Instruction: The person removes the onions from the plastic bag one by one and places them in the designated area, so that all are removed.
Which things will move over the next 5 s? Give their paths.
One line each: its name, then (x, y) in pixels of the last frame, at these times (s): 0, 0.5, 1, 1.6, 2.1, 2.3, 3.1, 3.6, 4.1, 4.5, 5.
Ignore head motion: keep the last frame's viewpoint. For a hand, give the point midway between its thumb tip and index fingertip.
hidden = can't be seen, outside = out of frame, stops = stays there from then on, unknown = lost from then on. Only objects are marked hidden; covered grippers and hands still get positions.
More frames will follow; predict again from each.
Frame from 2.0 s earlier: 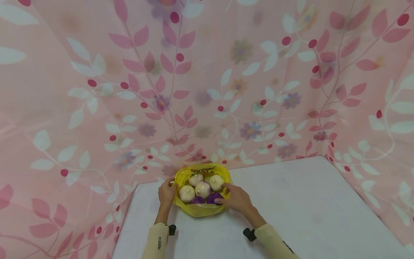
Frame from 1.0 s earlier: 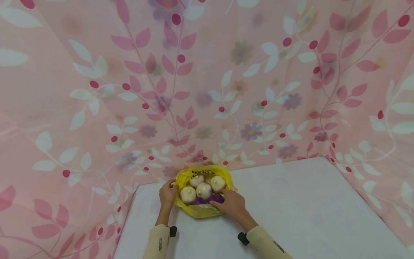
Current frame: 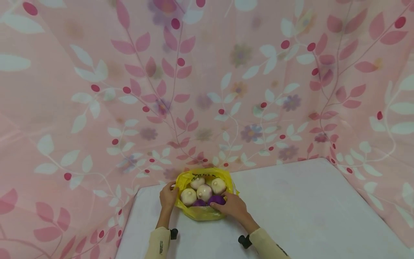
purple onion: (217, 201) (220, 200) (226, 196) (236, 190) (247, 187) (251, 186) (260, 184) (264, 184) stops
right hand: (215, 203) (220, 198) (226, 194) (237, 188) (249, 185) (252, 184) (262, 182) (267, 181) stops

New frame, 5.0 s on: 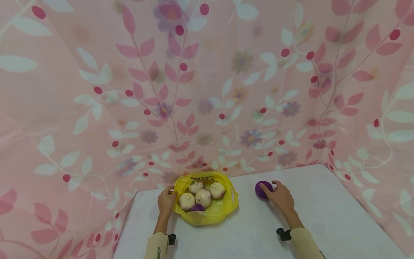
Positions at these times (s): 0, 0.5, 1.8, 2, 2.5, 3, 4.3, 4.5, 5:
right hand: (267, 186) (263, 184) (236, 188) (232, 189) (223, 192) (218, 192) (214, 190) stops

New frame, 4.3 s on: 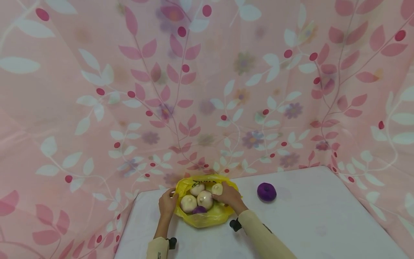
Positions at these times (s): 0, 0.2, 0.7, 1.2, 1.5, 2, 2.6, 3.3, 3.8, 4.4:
white onion with purple base: (218, 191) (218, 190) (218, 190) (218, 190) (219, 191) (220, 192) (223, 193) (227, 188) (238, 184) (253, 183)
right hand: (216, 192) (216, 191) (216, 190) (216, 191) (217, 191) (219, 190) (221, 190) (226, 185) (237, 182) (252, 180)

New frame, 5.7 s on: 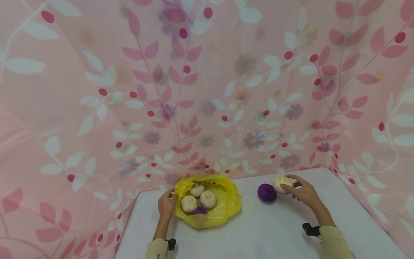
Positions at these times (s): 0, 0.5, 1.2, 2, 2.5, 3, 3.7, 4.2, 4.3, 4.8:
white onion with purple base: (282, 185) (287, 187) (287, 190) stops
right hand: (285, 181) (289, 184) (290, 188) (290, 190) (295, 189) (293, 186) (277, 187) (264, 190) (261, 191) (248, 191)

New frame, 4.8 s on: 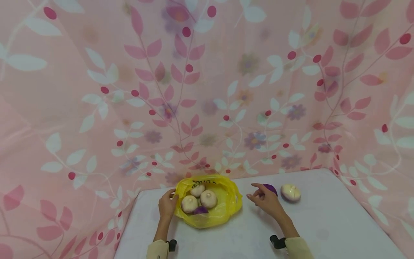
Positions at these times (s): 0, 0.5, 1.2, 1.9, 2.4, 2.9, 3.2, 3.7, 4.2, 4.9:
right hand: (248, 191) (236, 194) (224, 195) (214, 196) (212, 195) (209, 194) (209, 196) (207, 198) (207, 198) (210, 196)

